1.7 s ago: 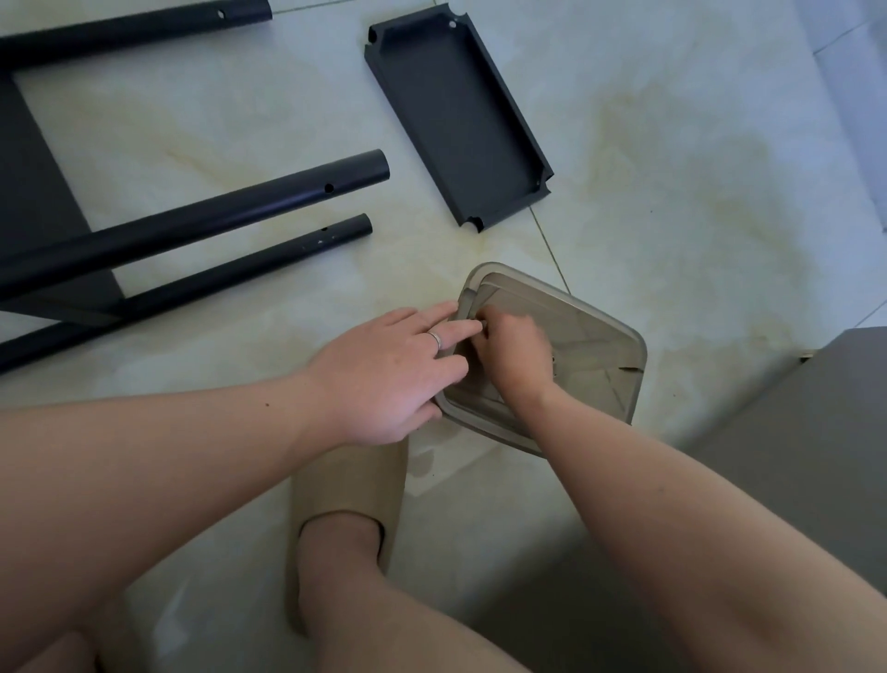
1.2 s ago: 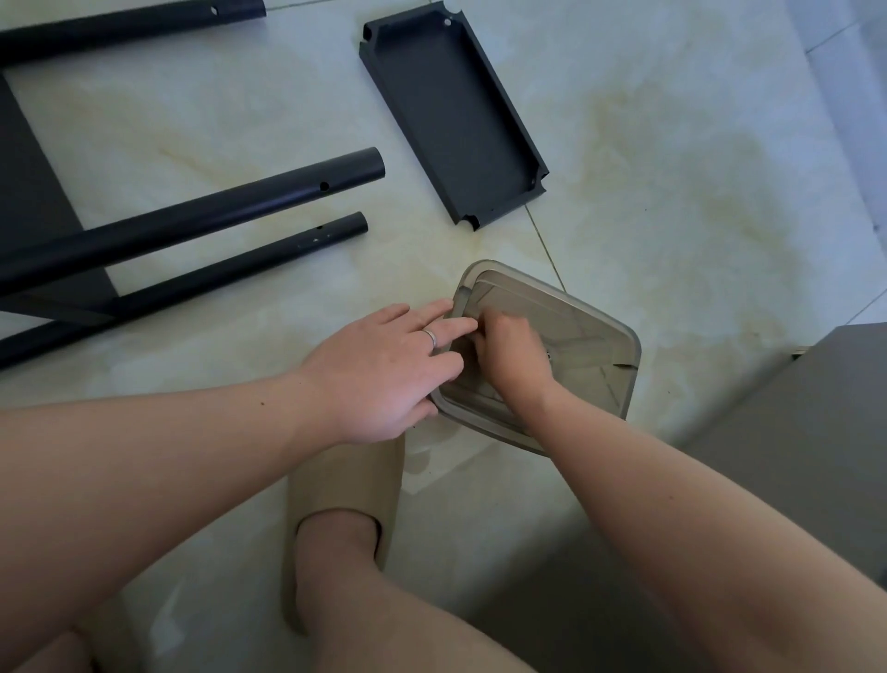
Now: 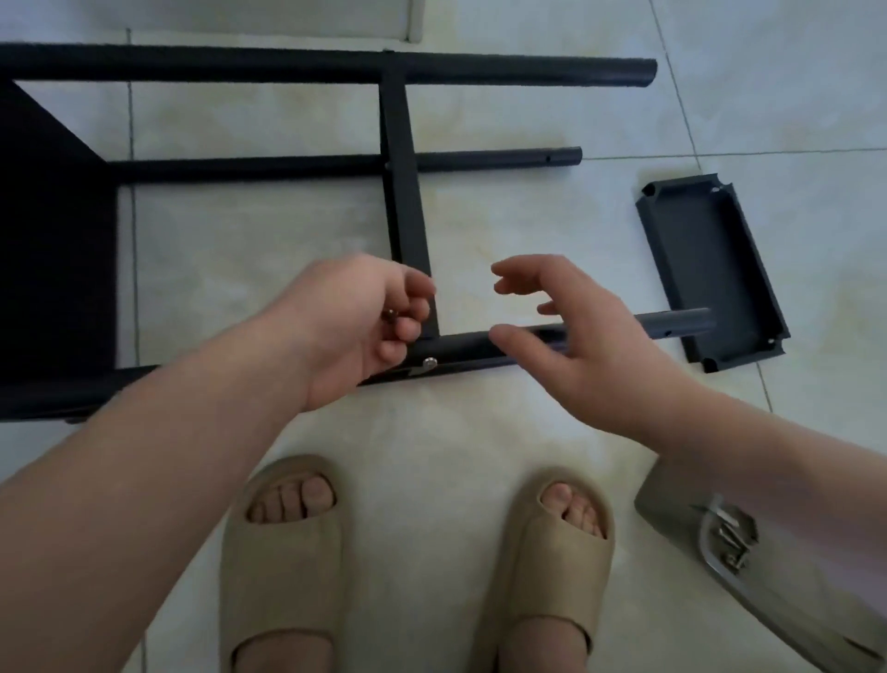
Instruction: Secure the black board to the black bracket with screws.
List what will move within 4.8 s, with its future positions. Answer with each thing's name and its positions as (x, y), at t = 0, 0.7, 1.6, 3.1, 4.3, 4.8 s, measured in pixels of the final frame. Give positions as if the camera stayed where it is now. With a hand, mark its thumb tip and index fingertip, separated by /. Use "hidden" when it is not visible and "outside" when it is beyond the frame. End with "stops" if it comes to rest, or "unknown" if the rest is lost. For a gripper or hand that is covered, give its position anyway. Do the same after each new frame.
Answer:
black metal shelf frame: (402, 208) (402, 218) (406, 262) (401, 257) stops
left hand: (397, 314)/(425, 298) (393, 340)/(419, 352) (395, 385)/(424, 379) (424, 395)/(437, 397) (415, 397)/(428, 400) (409, 396)/(430, 397)
right hand: (495, 327)/(492, 271) (421, 385)/(430, 262) (426, 429)/(417, 308) (424, 422)/(415, 302) stops

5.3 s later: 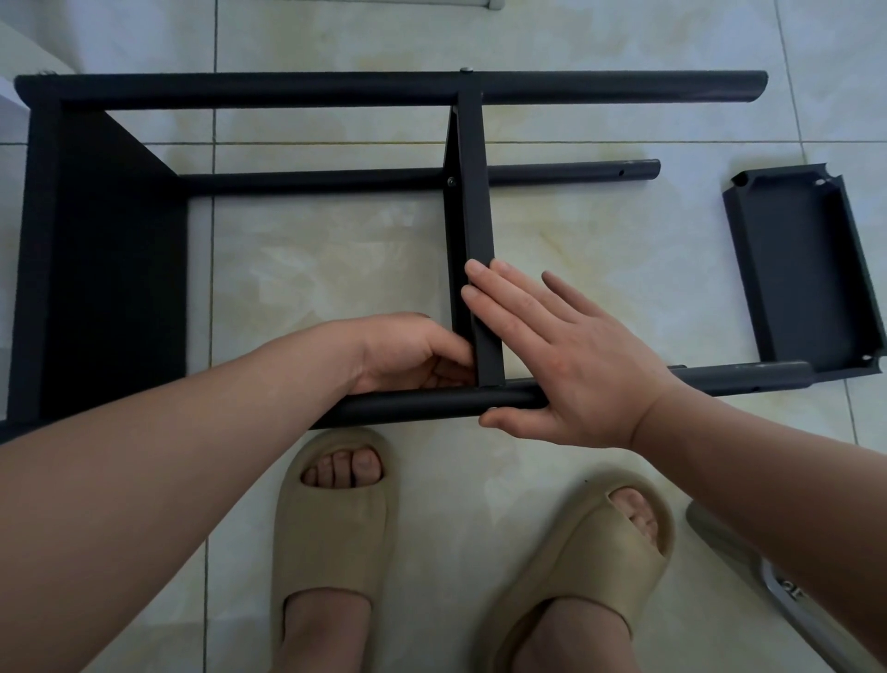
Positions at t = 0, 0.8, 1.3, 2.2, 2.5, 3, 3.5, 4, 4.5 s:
left hand: (478, 378)/(495, 389) (471, 379)/(488, 382) (469, 376)/(488, 376) (465, 377)/(482, 376) (471, 376)/(486, 382) (466, 374)/(485, 371) (470, 373)/(484, 370) (466, 367)/(476, 366) (461, 367)/(474, 360)
right hand: (478, 407)/(475, 285) (478, 404)/(475, 282) (476, 403)/(473, 281) (476, 400)/(477, 278) (476, 397)/(477, 275) (476, 399)/(477, 276) (475, 397)/(476, 276) (471, 389)/(475, 266) (470, 389)/(472, 267)

